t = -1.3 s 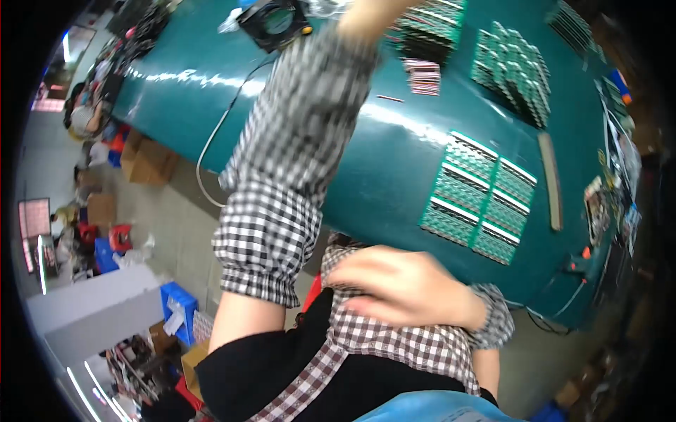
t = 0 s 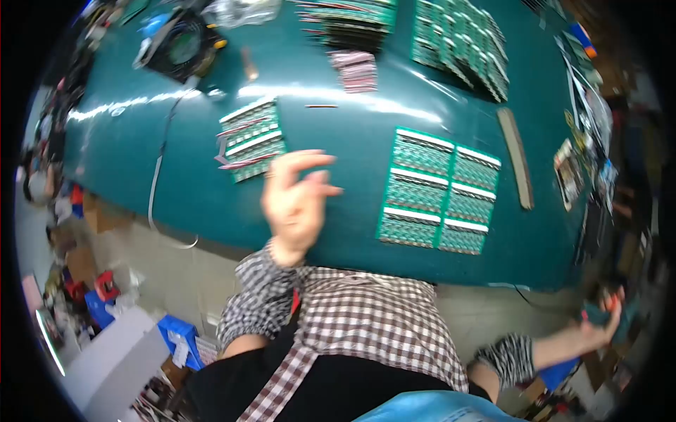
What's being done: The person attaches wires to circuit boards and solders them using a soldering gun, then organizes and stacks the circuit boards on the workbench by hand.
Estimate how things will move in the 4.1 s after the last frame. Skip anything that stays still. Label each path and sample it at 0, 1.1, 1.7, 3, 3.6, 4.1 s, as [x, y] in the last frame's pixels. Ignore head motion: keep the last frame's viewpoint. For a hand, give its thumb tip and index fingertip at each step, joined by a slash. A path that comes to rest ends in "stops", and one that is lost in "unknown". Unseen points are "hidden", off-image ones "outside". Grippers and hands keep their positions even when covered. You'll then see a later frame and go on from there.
dark green soldering gun: [606, 311] [518, 237] [501, 232] [606, 299] hidden hidden
left hand: [323, 177]/[330, 192] [434, 161]/[441, 155] [430, 157]/[437, 157] [410, 227]/[424, 190] [412, 225]/[428, 196] [407, 220]/[420, 189]
right hand: [618, 302]/[619, 290] [511, 249]/[492, 229] [498, 249]/[484, 229] [640, 280]/[633, 267] [629, 311]/[625, 297] [628, 300]/[624, 281]

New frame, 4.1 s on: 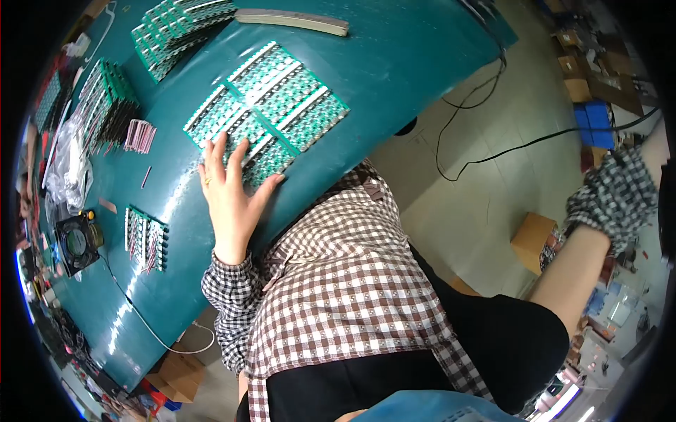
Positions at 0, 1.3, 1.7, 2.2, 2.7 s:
dark green soldering gun: hidden [365, 38] [331, 50] [352, 44] [372, 27]
short red and white wire: hidden hidden [156, 155] [145, 151] [198, 193]
left hand: [273, 177]/[245, 143] [110, 159]/[105, 157] [157, 167]/[155, 166] [139, 164]/[138, 161] [185, 201]/[188, 198]

